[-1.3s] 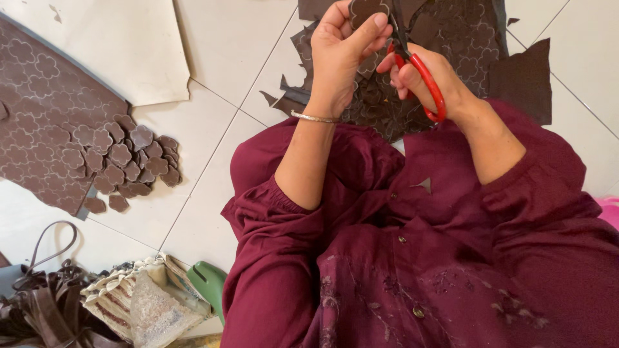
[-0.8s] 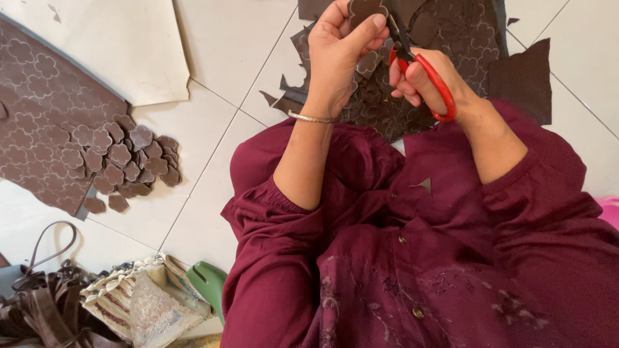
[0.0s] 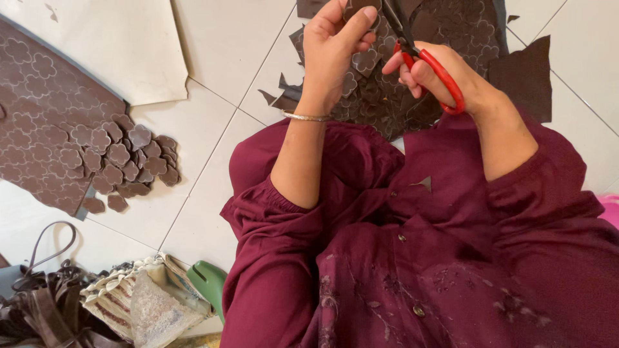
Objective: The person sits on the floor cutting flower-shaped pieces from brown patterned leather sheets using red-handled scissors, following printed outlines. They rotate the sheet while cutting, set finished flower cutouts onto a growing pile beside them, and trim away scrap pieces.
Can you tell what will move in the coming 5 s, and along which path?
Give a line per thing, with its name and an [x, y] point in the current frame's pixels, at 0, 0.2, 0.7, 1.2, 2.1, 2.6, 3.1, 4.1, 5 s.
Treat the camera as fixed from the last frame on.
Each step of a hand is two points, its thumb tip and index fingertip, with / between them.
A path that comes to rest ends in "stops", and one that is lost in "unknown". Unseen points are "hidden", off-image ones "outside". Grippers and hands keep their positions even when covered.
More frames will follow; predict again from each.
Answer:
brown leather flower cutout: [363, 7] [364, 10] [367, 13] [367, 18] [364, 19] [364, 16] [365, 19] [372, 23] [367, 24]
left hand: [368, 12]/[370, 6] [372, 13]/[373, 12] [376, 15]/[369, 26] [377, 23]/[368, 32] [370, 24]/[367, 21] [374, 22]/[368, 24] [377, 25]/[368, 28] [383, 27]/[376, 30] [379, 29]/[371, 35]
right hand: [416, 62]/[392, 73] [418, 66]/[393, 74] [425, 64]/[404, 82] [439, 69]/[426, 92] [412, 74]/[397, 69] [412, 75]/[398, 77] [423, 73]/[397, 79] [421, 77]/[388, 76] [436, 74]/[416, 90]

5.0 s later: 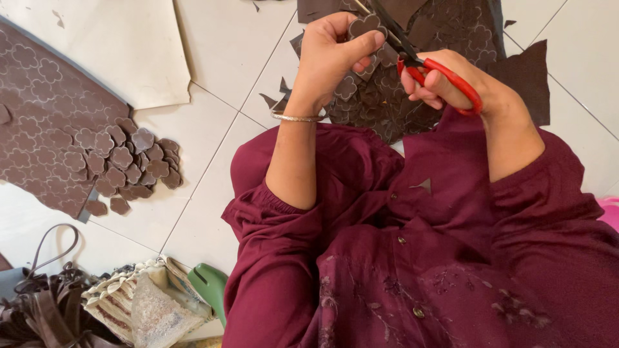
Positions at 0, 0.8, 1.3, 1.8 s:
red-handled scissors: [413, 60] [422, 40] [440, 37] [414, 47]
brown leather flower cutout: [368, 30] [374, 20] [399, 37] [158, 10]
left hand: [379, 34]/[371, 40] [372, 21]/[376, 20] [379, 30]/[390, 22] [159, 31]/[140, 15]
right hand: [435, 79]/[416, 94] [444, 49]/[402, 69] [412, 41]/[414, 43] [403, 64]/[432, 60]

